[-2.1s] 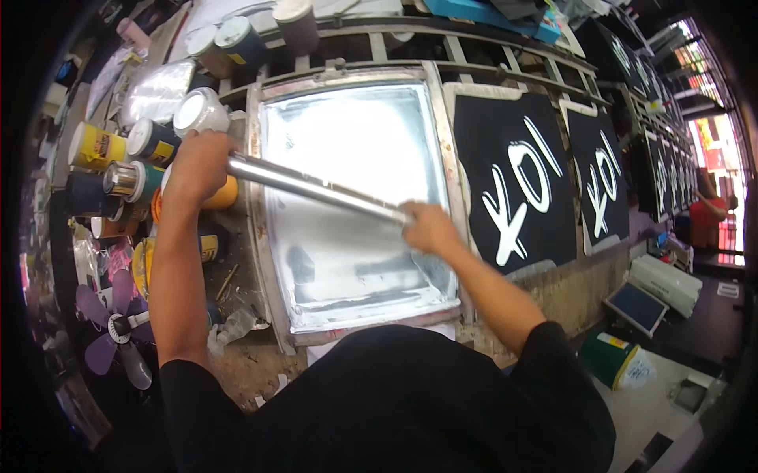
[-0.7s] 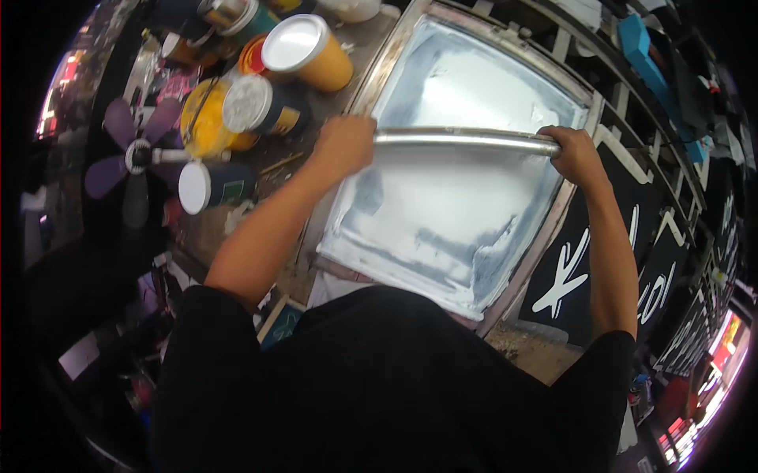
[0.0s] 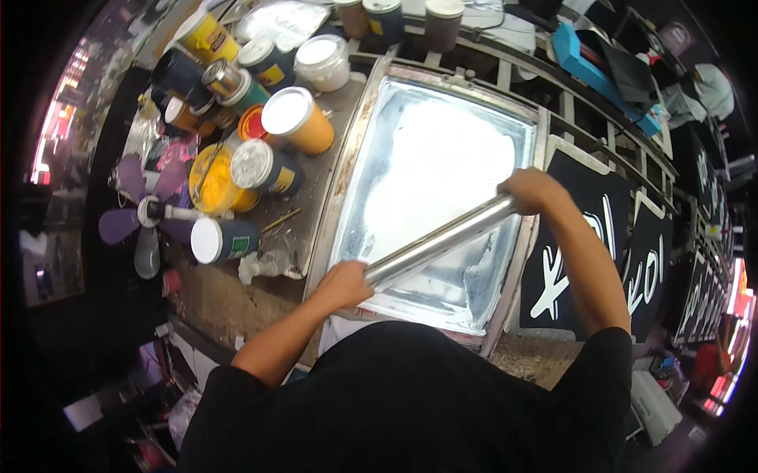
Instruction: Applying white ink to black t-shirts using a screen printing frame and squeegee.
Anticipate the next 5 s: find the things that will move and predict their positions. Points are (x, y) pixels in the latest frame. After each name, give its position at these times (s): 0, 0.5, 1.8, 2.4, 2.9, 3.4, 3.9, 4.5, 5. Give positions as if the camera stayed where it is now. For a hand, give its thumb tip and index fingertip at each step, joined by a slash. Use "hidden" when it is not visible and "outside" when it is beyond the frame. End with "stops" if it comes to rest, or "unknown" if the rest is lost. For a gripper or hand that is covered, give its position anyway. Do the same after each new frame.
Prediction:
metal squeegee: (441, 240) (455, 143) (409, 296) (459, 113) (408, 305) (458, 112) (407, 303) (459, 108) (404, 314)
left hand: (366, 285)/(362, 276) (379, 133)/(385, 122) (326, 271)/(338, 258) (380, 92)/(391, 83) (320, 280)/(333, 268) (381, 89)/(390, 83) (328, 284)/(340, 269) (382, 88)/(390, 81) (320, 287)/(334, 274)
right hand: (521, 199)/(505, 194) (530, 165)/(524, 153) (481, 326)/(479, 310) (532, 140)/(528, 128) (484, 327)/(479, 311) (531, 141)/(527, 128) (478, 330)/(476, 314) (532, 136)/(530, 125) (480, 335)/(480, 319)

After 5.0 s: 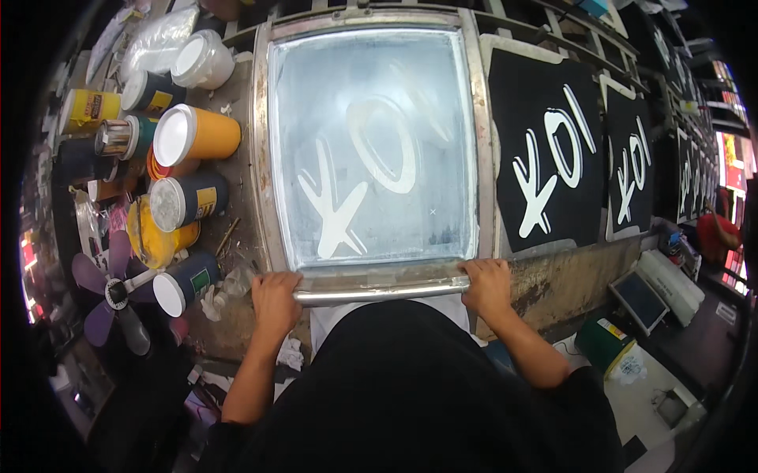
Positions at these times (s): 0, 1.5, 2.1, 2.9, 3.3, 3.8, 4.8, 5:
metal squeegee: (381, 285) (370, 55) (377, 226) (366, 38) (364, 36) (365, 36) (381, 278) (383, 285)
left hand: (290, 291)/(297, 271) (269, 90)/(280, 75) (281, 243)/(288, 220) (273, 54)/(282, 39) (274, 55)/(282, 40) (272, 55)/(281, 38) (294, 283)/(299, 267) (289, 293)/(290, 272)
right hand: (470, 277)/(464, 260) (467, 78)/(457, 60) (472, 229)/(464, 208) (458, 41)/(446, 21) (453, 38)/(440, 21) (453, 36)/(439, 16) (468, 268)/(459, 255) (473, 277)/(466, 258)

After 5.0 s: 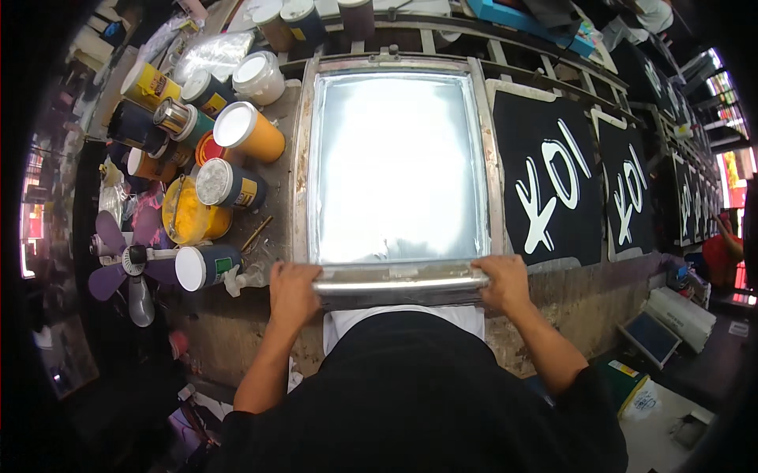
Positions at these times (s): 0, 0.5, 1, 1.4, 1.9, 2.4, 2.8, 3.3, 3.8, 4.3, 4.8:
metal squeegee: (400, 281) (474, 177) (489, 182) (571, 190) (602, 186) (589, 187) (565, 174) (550, 100) (554, 170) (563, 217) (545, 119)
screen printing frame: (397, 175) (398, 184) (403, 190) (507, 189) (531, 188) (522, 184) (533, 185) stops
left hand: (310, 282)/(316, 260) (293, 273)/(305, 280) (290, 290)/(299, 291) (409, 288)/(408, 292) (469, 267)/(471, 271) (463, 267)/(465, 274) (536, 205)/(547, 172) (496, 91)/(498, 77) (497, 171)/(498, 154) (507, 221)/(510, 208) (491, 110)/(491, 104)
right hand: (484, 283)/(478, 263) (496, 244)/(501, 237) (503, 247)/(502, 237) (580, 245)/(578, 233) (611, 235)/(606, 225) (599, 240)/(598, 225) (606, 223)/(610, 207) (587, 121)/(583, 106) (596, 178)/(589, 165) (602, 218)/(595, 206) (590, 131)/(580, 120)

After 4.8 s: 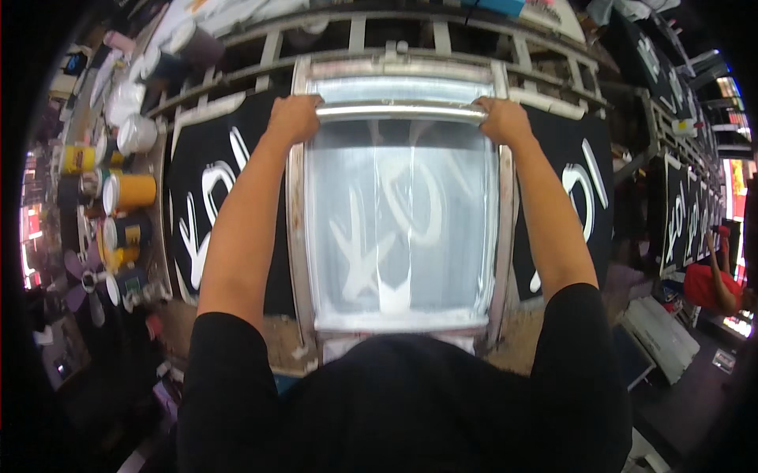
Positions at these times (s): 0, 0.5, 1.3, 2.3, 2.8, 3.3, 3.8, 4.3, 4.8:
metal squeegee: (400, 114) (402, 326) (401, 259) (396, 264) (400, 142) (403, 228) (402, 293) (402, 294) (405, 183)
left hand: (307, 121)/(318, 110) (316, 320)/(323, 307) (312, 260)/(321, 246) (310, 268)/(319, 247) (307, 148)/(316, 131) (309, 235)/(317, 213) (321, 299)/(321, 276) (326, 289)/(324, 272) (311, 187)/(314, 157)
right hand: (491, 121)/(479, 104) (484, 320)/(475, 306) (484, 267)/(476, 254) (485, 273)/(482, 253) (488, 151)/(482, 135) (491, 233)/(485, 218) (480, 294)/(480, 266) (471, 296)/(478, 267) (490, 189)/(499, 161)

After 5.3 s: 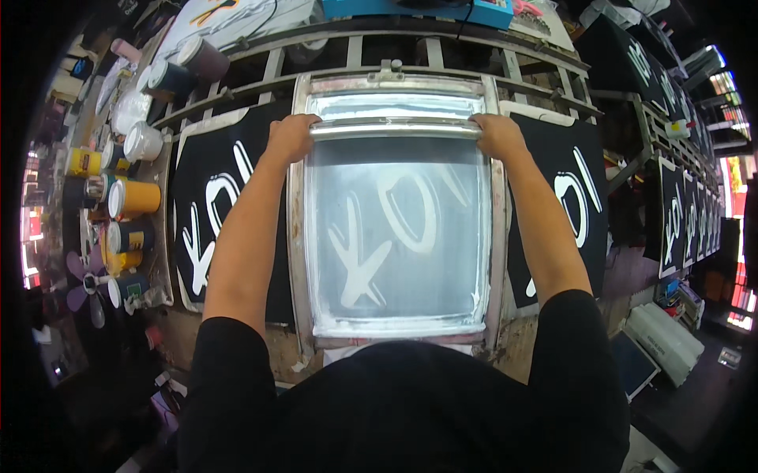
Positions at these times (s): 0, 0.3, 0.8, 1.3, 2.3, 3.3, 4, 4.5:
metal squeegee: (397, 129) (397, 282) (395, 180) (393, 112) (398, 305) (400, 222) (396, 121) (397, 338)
left hand: (306, 140)/(320, 123) (310, 289)/(319, 270) (293, 188)/(308, 175) (303, 120)/(316, 108) (316, 300)/(318, 284) (305, 219)/(307, 190) (308, 131)/(320, 116) (315, 336)/(321, 321)
right hand: (485, 136)/(474, 120) (484, 284)/(476, 273) (493, 188)/(481, 169) (482, 116)/(475, 104) (477, 306)/(476, 276) (485, 220)/(494, 200) (482, 130)/(472, 113) (482, 330)/(474, 318)

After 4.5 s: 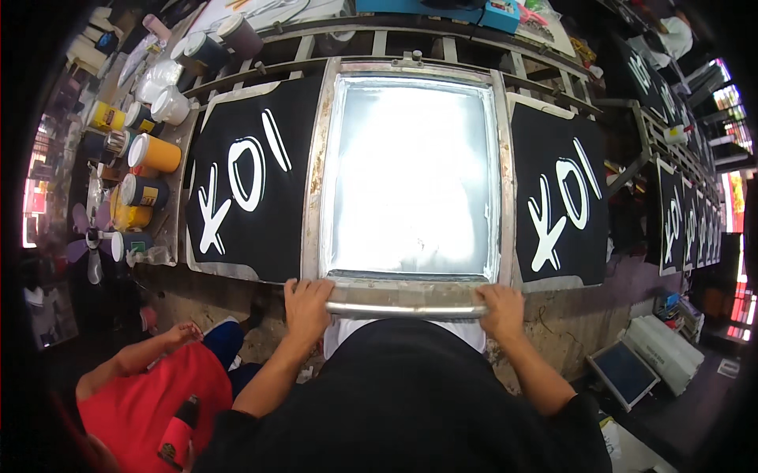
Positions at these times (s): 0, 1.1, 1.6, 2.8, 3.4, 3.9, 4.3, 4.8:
metal squeegee: (405, 300) (543, 204) (605, 204) (593, 187) (561, 118) (568, 237) (569, 124) (575, 195)
screen printing frame: (412, 183) (468, 198) (532, 202) (545, 201) stops
left hand: (322, 295)/(331, 278) (364, 295)/(367, 302) (475, 283)/(470, 286) (522, 239)/(513, 225) (513, 106)/(512, 94) (513, 232)/(520, 219) (520, 113)/(522, 99) (531, 157)/(538, 154)
right hand: (489, 300)/(481, 286) (553, 267)/(551, 255) (612, 253)/(608, 245) (610, 250)/(611, 233) (601, 137)/(597, 123) (604, 234)/(600, 225) (607, 143)/(601, 132) (610, 232)/(607, 223)

